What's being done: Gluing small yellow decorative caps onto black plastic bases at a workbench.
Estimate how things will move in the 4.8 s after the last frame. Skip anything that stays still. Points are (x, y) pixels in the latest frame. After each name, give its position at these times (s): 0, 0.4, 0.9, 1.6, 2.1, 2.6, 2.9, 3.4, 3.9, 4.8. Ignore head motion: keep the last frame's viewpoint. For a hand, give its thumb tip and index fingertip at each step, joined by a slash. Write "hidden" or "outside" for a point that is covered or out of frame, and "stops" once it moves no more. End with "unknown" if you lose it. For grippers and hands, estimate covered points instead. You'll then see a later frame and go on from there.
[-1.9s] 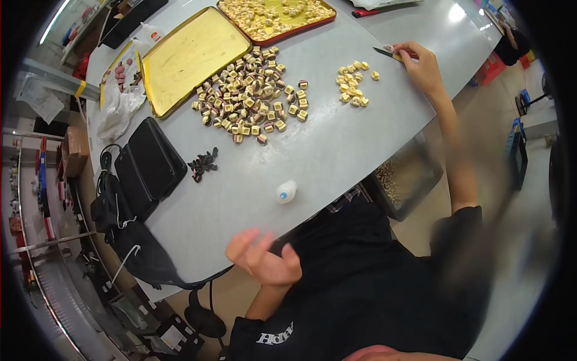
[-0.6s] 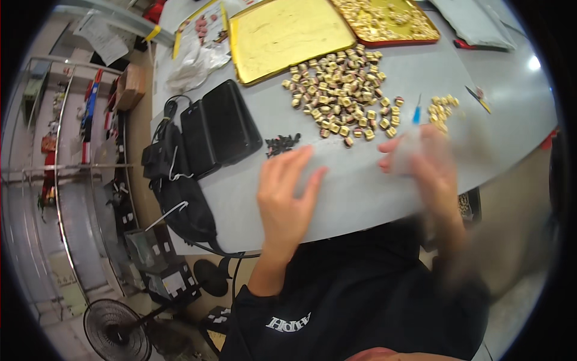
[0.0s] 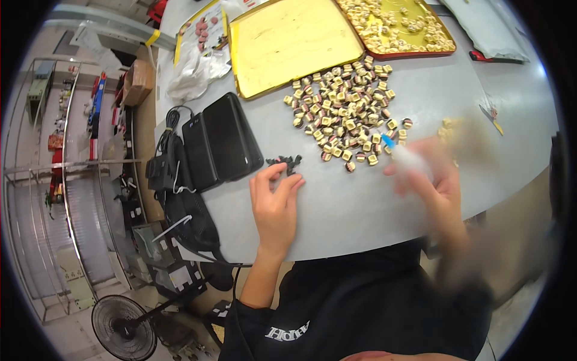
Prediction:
white glue bottle with blue needle tip: (408, 162) (413, 171) (390, 150) (382, 165) (390, 173) (391, 174) (393, 176) (394, 177) (397, 179) (396, 181)
small black curved plastic base: (283, 171) (328, 209) (325, 210) (336, 223) (342, 231) (343, 231) stops
left hand: (297, 182)/(293, 175) (323, 212)/(322, 201) (314, 207)/(326, 196) (341, 231)/(340, 212) (349, 247)/(346, 219) (350, 248)/(347, 220) stops
right hand: (410, 171)/(408, 152) (401, 187)/(405, 154) (398, 139)/(381, 136) (398, 141)/(375, 144) (406, 173)/(386, 160) (400, 175)/(386, 159) (396, 176)/(383, 158) (385, 175)/(377, 152) (384, 175)/(381, 149) (374, 190)/(378, 156)

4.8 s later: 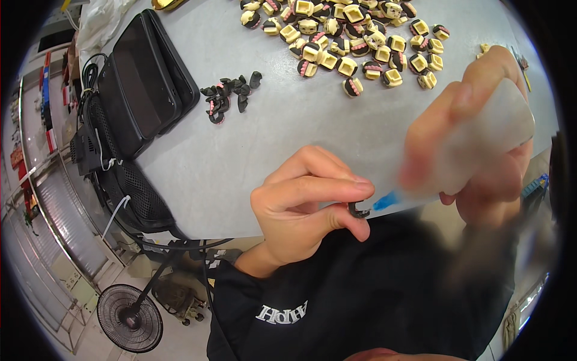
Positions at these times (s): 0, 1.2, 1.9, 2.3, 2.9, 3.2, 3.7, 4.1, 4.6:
white glue bottle with blue needle tip: (481, 137) (488, 148) (490, 146) (493, 147) (492, 145) (493, 148) (498, 147) (497, 142) (490, 143)
small black curved plastic base: (356, 210) (356, 207) (355, 200) (354, 196) (354, 194) (356, 194) (353, 193) (351, 200) (354, 201)
left hand: (370, 230)/(364, 188) (371, 234)/(364, 186) (372, 222)/(363, 177) (370, 218)/(360, 174) (371, 217)/(362, 172) (372, 215)/(363, 171) (368, 214)/(360, 170) (366, 217)/(357, 179) (370, 219)/(360, 182)
right hand: (447, 155)/(439, 73) (481, 238)/(454, 96) (484, 192)/(481, 84) (480, 166)/(488, 62) (468, 174)/(476, 81) (456, 182)/(460, 63) (495, 193)/(483, 70) (518, 185)/(484, 74) (472, 195)/(475, 85)

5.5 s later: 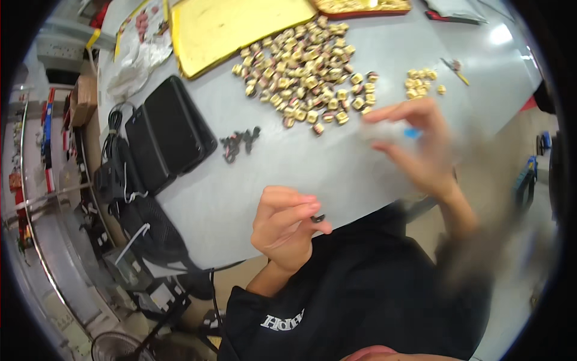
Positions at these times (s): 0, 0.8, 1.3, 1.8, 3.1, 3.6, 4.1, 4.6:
white glue bottle with blue needle tip: (388, 133) (362, 144) stops
small black curved plastic base: (317, 218) (314, 211) (330, 217) (339, 223) (434, 178) (446, 186) (397, 93) hidden
small pale yellow cap: hidden (429, 113) (365, 207) (348, 220) (434, 185) (444, 191) (399, 98) hidden
left hand: (338, 219)/(320, 207) (326, 218)/(313, 200) (345, 222)/(333, 203) (350, 229)/(343, 211) (295, 244)/(298, 212) (282, 247)/(298, 215) (267, 193)/(265, 179) (259, 140)/(253, 127)
right hand: (378, 146)/(395, 119) (427, 123)/(433, 113) (372, 210)/(372, 187) (355, 218)/(350, 192) (436, 180)/(431, 165) (451, 199)/(441, 176) (405, 103)/(395, 79) (380, 167)/(369, 121)

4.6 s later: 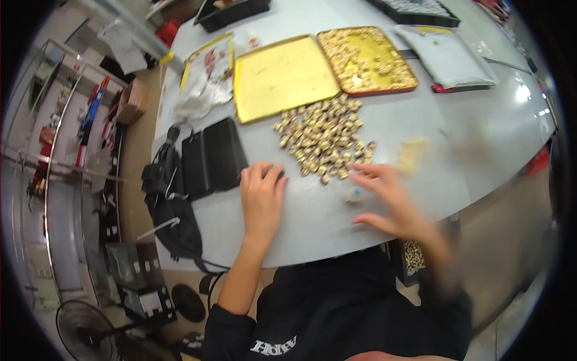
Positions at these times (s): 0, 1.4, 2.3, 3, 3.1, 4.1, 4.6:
white glue bottle with blue needle tip: (355, 194) (521, 206) (474, 198) (415, 200) (413, 198) (389, 209) (390, 216)
small black curved plastic base: hidden (262, 223) (303, 223) (322, 230) (322, 230) (321, 237) (327, 241)
left hand: (280, 181)/(278, 171) (257, 222)/(263, 208) (309, 230)/(306, 215) (326, 235)/(320, 220) (326, 236)/(321, 220) (329, 246)/(321, 227) (335, 252)/(329, 231)
right hand: (362, 212)/(353, 176) (493, 205)/(499, 186) (476, 209)/(470, 185) (427, 195)/(410, 180) (427, 194)/(409, 179) (398, 208)/(387, 193) (399, 220)/(390, 193)

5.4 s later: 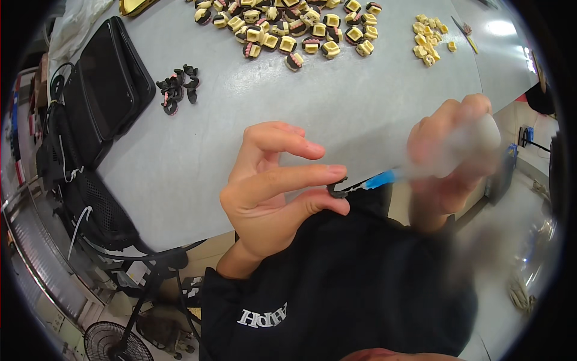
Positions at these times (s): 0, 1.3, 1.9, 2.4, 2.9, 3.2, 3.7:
white glue bottle with blue needle tip: (455, 150) (453, 152) (452, 154) (448, 155) (461, 153) (482, 151) (479, 158)
right hand: (477, 198)/(450, 116) (488, 181)/(451, 98) (484, 184)/(449, 107) (461, 208)/(441, 105) (453, 225)/(454, 106) (490, 220)/(501, 126) (493, 204)/(500, 115)

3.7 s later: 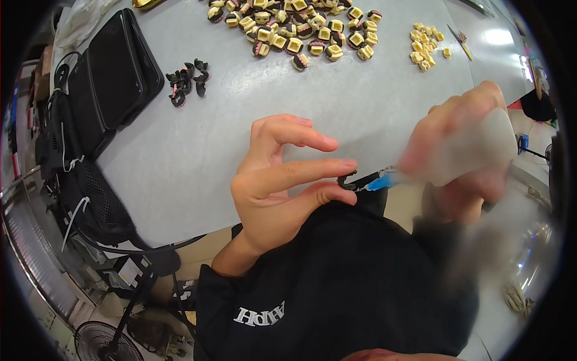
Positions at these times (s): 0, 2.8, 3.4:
white glue bottle with blue needle tip: (469, 150) (462, 149) (455, 88)
right hand: (485, 192)/(487, 110) (460, 186)/(456, 105) (495, 89)/(443, 58)

